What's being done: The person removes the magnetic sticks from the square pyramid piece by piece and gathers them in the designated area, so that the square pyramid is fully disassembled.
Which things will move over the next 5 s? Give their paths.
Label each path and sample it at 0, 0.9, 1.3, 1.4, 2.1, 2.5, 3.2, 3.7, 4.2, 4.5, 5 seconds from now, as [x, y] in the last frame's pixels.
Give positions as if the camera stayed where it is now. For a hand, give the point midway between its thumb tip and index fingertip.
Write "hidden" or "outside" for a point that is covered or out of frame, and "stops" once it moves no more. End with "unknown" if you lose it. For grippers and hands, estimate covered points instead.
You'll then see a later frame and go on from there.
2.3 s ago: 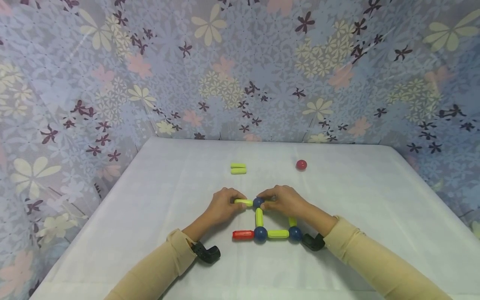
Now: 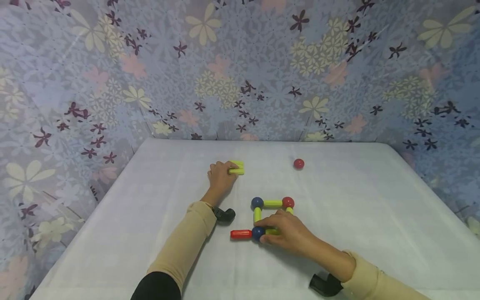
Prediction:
red magnetic stick: [241, 235] [241, 235] [241, 234] [241, 234] [231, 196] [237, 178] stops
left hand: [243, 171] [249, 219] [250, 234] [250, 234] [239, 196] [244, 178] [239, 177] [239, 176] [266, 221] [270, 234] [270, 234]
right hand: [263, 233] [263, 233] [263, 232] [263, 232] [263, 232] [263, 233] [269, 227] [285, 232] stops

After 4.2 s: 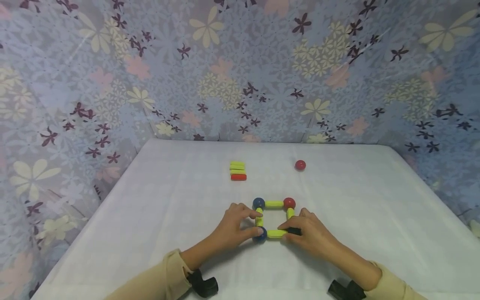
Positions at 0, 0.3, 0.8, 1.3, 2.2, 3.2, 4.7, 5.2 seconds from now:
blue magnetic ball: [259, 234] [259, 234] [259, 234] [248, 226] [234, 208] [240, 214] [254, 173] [258, 167]
yellow-green magnetic stick: [259, 217] [259, 217] [259, 217] [254, 211] [247, 203] [256, 213] [260, 216] [261, 216]
blue magnetic ball: [259, 203] [259, 203] [259, 203] [258, 201] [261, 197] [270, 211] [274, 213] [275, 213]
yellow-green magnetic stick: [277, 233] [277, 234] [277, 234] [280, 236] [313, 242] stops
left hand: [267, 221] [271, 234] [271, 234] [259, 227] [246, 208] [253, 213] [263, 173] [265, 165]
right hand: [286, 233] [286, 233] [286, 234] [290, 234] [276, 210] [266, 214] [270, 216] [270, 218]

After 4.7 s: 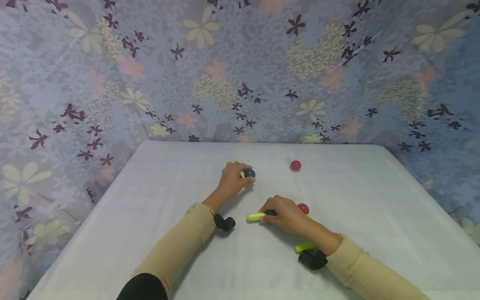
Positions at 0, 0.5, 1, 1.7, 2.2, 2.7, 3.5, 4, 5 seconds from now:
blue magnetic ball: [250, 174] [253, 167] [254, 168] [260, 169] stops
yellow-green magnetic stick: [256, 217] [256, 217] [257, 217] [256, 216] [256, 215] [257, 215] [220, 186] [208, 166] [209, 165]
yellow-green magnetic stick: [287, 215] [287, 215] hidden hidden hidden hidden hidden hidden [312, 230]
left hand: [259, 174] [261, 166] [261, 166] [261, 161] [255, 213] [262, 215] [227, 185] [214, 165] [214, 163]
right hand: [266, 217] [266, 219] [277, 212] [278, 215] [278, 215] [278, 214] [279, 214] [280, 215] [296, 213]

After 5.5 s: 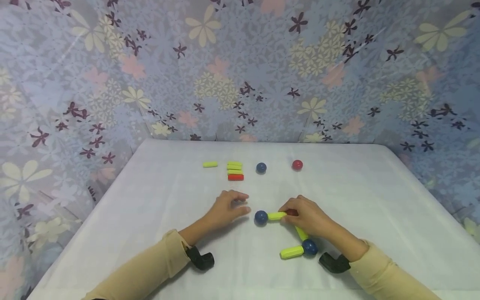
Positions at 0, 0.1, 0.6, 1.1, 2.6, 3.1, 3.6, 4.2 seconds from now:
blue magnetic ball: [261, 217] [259, 218] [257, 218] [253, 217] [272, 168] stops
left hand: [253, 201] [263, 210] [268, 217] [266, 216] [280, 168] [279, 158] [270, 202] [277, 216]

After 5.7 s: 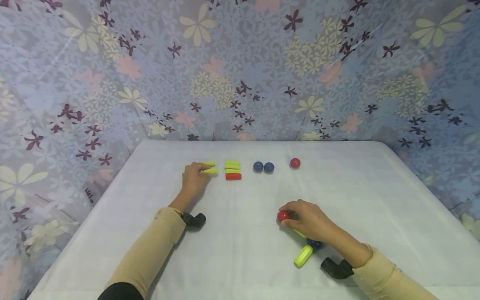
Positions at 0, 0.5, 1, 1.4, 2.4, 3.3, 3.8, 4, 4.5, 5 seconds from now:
red magnetic ball: [283, 217] [282, 216] [280, 218] [261, 223] [259, 222] [258, 197] [264, 174] stops
yellow-green magnetic stick: [299, 232] [300, 233] [298, 228] [280, 223] stops
yellow-green magnetic stick: [303, 256] [303, 256] [305, 256] [301, 244] stops
blue magnetic ball: [314, 243] [314, 243] [303, 231] [295, 222] [291, 221] [292, 221] [293, 221] [292, 221] [295, 222] [296, 222]
left hand: [217, 171] [214, 167] [214, 167] [214, 167] [272, 223] [268, 196] [271, 173] stops
right hand: [287, 217] [287, 217] [303, 231] [287, 224] [283, 224] [284, 224] [284, 225] [284, 225] [292, 220] [297, 220]

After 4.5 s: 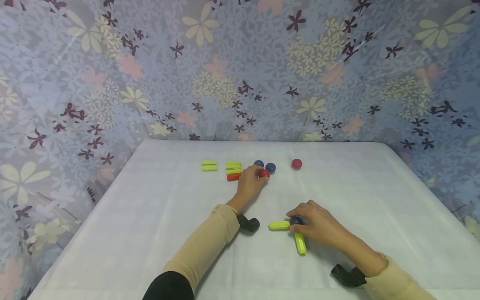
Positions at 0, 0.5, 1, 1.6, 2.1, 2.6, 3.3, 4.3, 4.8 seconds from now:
red magnetic ball: [264, 174] [265, 175] [277, 178] stops
yellow-green magnetic stick: [279, 225] [280, 225] [281, 224] [281, 225] [253, 206] [211, 174] stops
yellow-green magnetic stick: [300, 243] [301, 243] [301, 243] [301, 243] [301, 244] [301, 244] [301, 244] [279, 229] [280, 228]
left hand: [271, 173] [270, 174] [276, 211] [284, 224] [255, 205] [216, 174] [214, 171] [227, 176] [282, 227]
right hand: [294, 221] [298, 221] [299, 221] [299, 222] [299, 222] [299, 222] [299, 220] [300, 228] [301, 228]

